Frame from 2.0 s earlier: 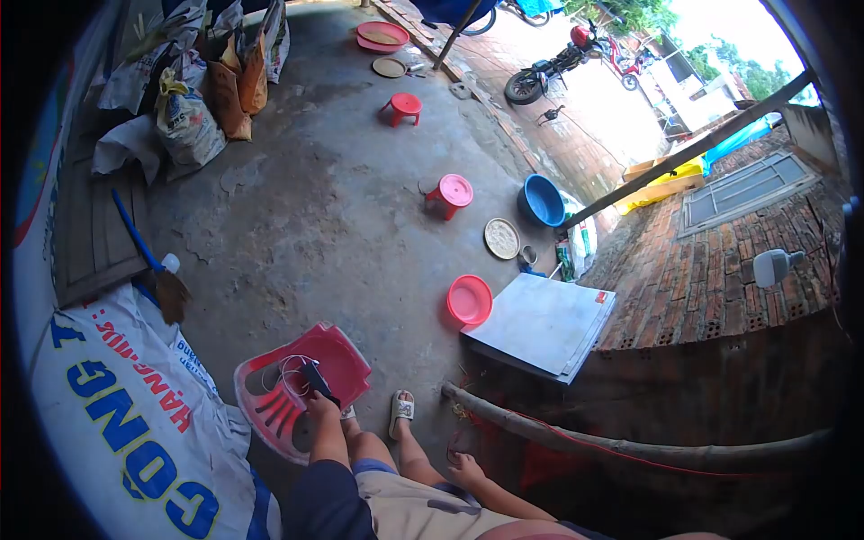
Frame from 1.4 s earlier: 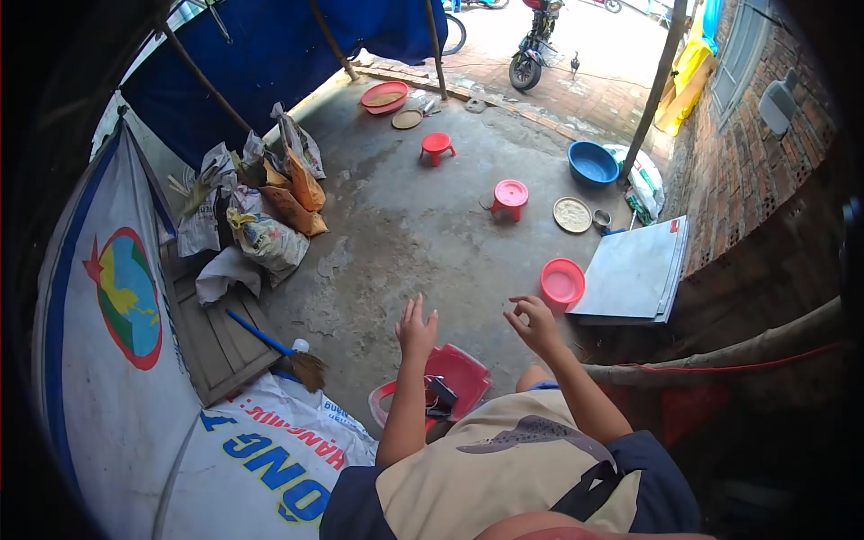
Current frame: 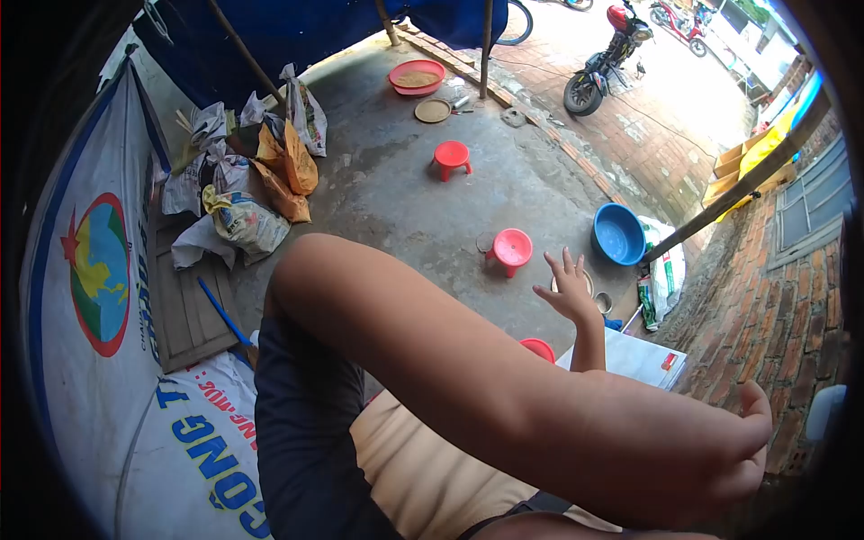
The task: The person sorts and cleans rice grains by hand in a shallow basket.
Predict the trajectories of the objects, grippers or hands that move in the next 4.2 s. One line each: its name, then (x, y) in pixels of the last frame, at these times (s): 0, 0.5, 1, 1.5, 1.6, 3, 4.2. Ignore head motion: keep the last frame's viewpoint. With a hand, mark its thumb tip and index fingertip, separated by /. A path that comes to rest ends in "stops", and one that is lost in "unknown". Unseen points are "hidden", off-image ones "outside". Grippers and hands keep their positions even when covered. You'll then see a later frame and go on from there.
left hand: (660, 445)/(715, 444) (472, 41)/(482, 24) (586, 110)/(601, 86) (623, 135)/(663, 136) (624, 132)/(664, 141) (605, 132)/(642, 126) unknown
right hand: (534, 292)/(547, 253) (598, 234)/(620, 228) (633, 170)/(660, 161) (640, 193)/(674, 210) (635, 187)/(669, 208) (623, 229)/(651, 255) (625, 224)/(652, 241)

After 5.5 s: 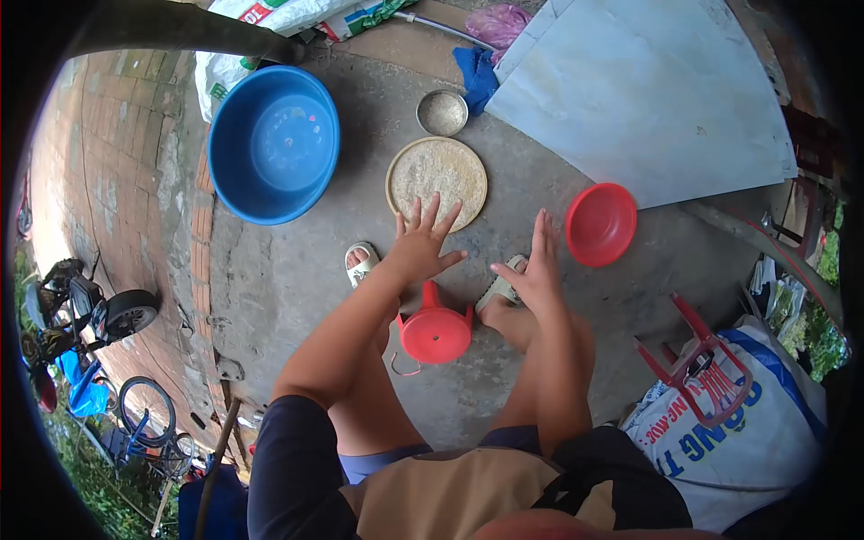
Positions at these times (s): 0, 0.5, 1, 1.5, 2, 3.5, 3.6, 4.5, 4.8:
round shallow woven basket of rice: (436, 184) (436, 184) (436, 184) (436, 184) (438, 181) (424, 185) (422, 185) (429, 184) (460, 185)
left hand: (458, 248)/(451, 201) (495, 189)/(508, 128) (505, 204)/(522, 132) (473, 217)/(461, 143) (454, 306)/(456, 249) (369, 182)/(370, 185) (366, 185)/(368, 186) (376, 180)/(377, 180) (407, 185)/(407, 187)
right hand: (496, 258)/(546, 207) (525, 205)/(583, 164) (497, 241)/(551, 196) (493, 213)/(514, 190) (472, 210)/(484, 205) (476, 193)/(477, 197) (474, 193)/(475, 197) (481, 193)/(482, 198) (512, 189)/(513, 193)

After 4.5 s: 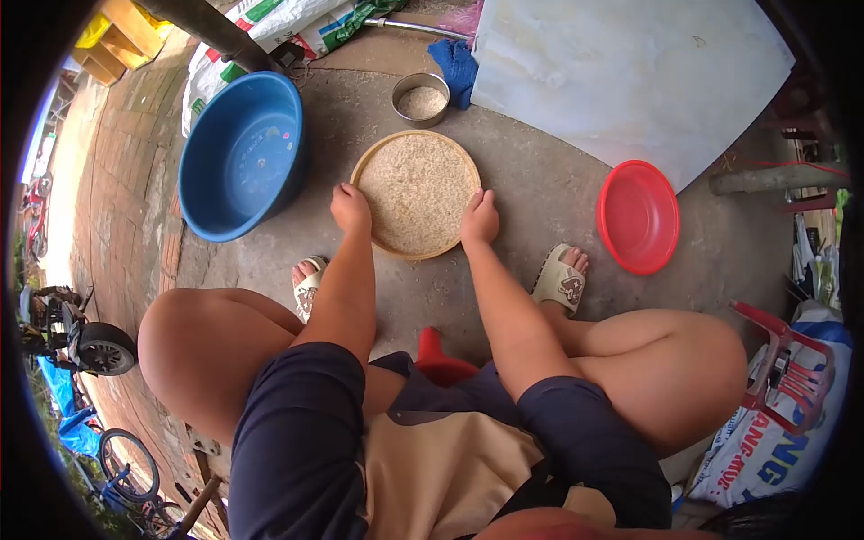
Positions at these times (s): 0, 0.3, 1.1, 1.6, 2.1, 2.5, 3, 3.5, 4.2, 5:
round shallow woven basket of rice: (416, 194) (455, 191) (410, 184) (423, 184) (447, 178) stops
left hand: (345, 182)/(348, 187) (383, 185)/(385, 193) (338, 185)/(343, 191) (352, 181)/(357, 191) (401, 163)/(387, 150) (459, 192)/(461, 167) (461, 139)/(467, 126) (448, 150)/(442, 134) (439, 175)/(428, 152) (391, 150)/(401, 146)
right hand: (480, 188)/(483, 199) (519, 178)/(522, 189) (472, 171)/(476, 179) (482, 172)/(487, 182) (496, 185)/(508, 187) (497, 184)/(510, 189) (471, 131)/(455, 132) (471, 158)/(460, 151) (439, 135)/(470, 126) (442, 208)/(459, 189)

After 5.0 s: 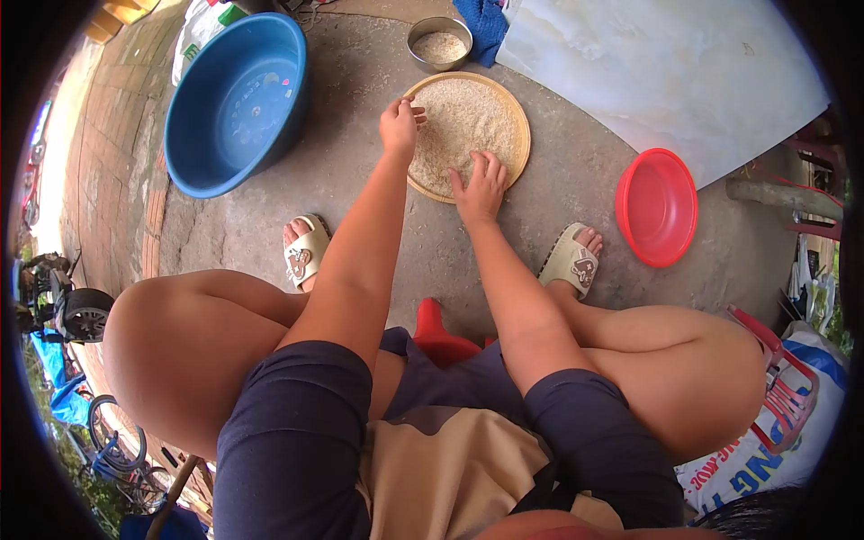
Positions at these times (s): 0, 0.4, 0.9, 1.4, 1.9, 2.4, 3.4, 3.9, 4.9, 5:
left hand: (404, 101)/(415, 98) (412, 121)/(424, 120) (403, 120)/(417, 117) (413, 128)/(425, 124) (400, 117)/(414, 118) (394, 132)/(400, 136) (400, 135)/(407, 140) (416, 127)/(432, 127) (454, 100)/(467, 98) (452, 104)/(465, 106)
right hand: (456, 170)/(477, 151) (439, 168)/(451, 155) (435, 149)/(454, 135) (438, 162)/(451, 157) (402, 126)/(408, 141) (429, 153)/(438, 146) (463, 137)/(476, 136) (474, 92)/(474, 122) (463, 66)/(450, 72) (474, 72)/(472, 76)

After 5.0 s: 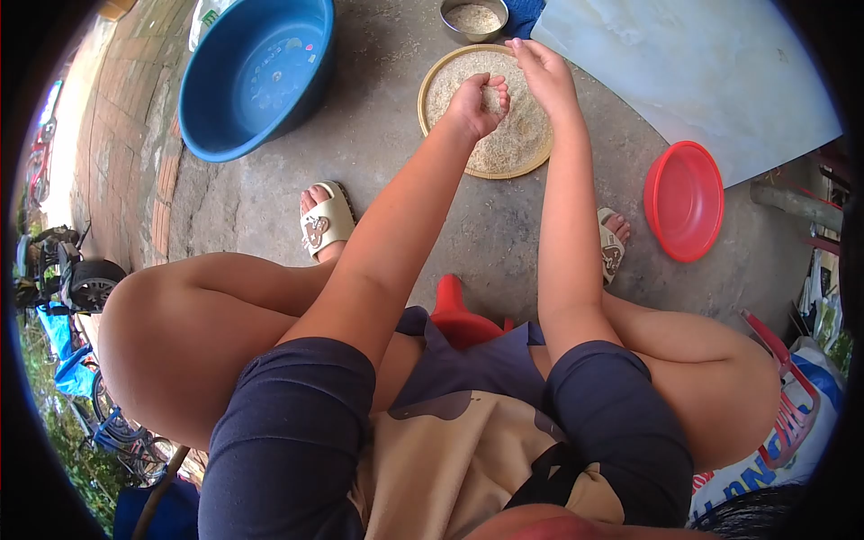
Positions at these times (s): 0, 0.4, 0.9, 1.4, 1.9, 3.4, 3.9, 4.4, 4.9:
left hand: (487, 75)/(501, 77) (483, 94)/(481, 106) outside/(500, 8) (429, 67)/(406, 69) (487, 142)/(487, 123) (520, 99)/(521, 96) (503, 109)/(507, 89) (534, 104)/(536, 101) (511, 114)/(512, 103)
right hand: (514, 42)/(510, 47) (509, 110)/(514, 100) (507, 107)/(517, 95) (509, 107)/(518, 97) (508, 107)/(514, 97) (546, 104)/(528, 102) (542, 105)/(537, 115) (543, 103)/(528, 104) (540, 104)/(539, 118)

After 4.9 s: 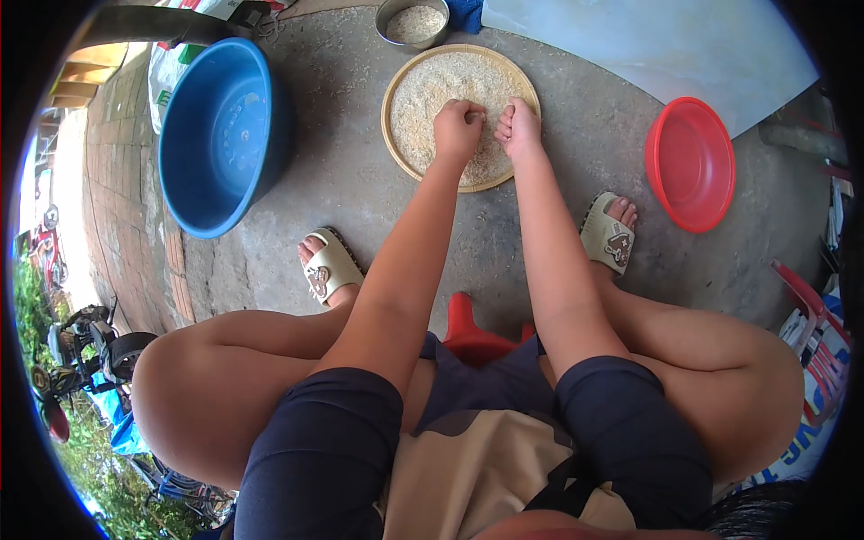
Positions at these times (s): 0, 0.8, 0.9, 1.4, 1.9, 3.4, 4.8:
left hand: (480, 118)/(478, 105) (458, 129)/(456, 101) (457, 127)/(455, 99) (460, 125)/(454, 101) (461, 127)/(453, 102) (410, 113)/(426, 104) (415, 120)/(431, 113)
right hand: (510, 97)/(511, 113) (512, 101)/(503, 106) (514, 101)/(505, 106) (477, 51)/(478, 66) (459, 21)/(432, 22) (469, 127)/(473, 116) (444, 98)/(447, 87)

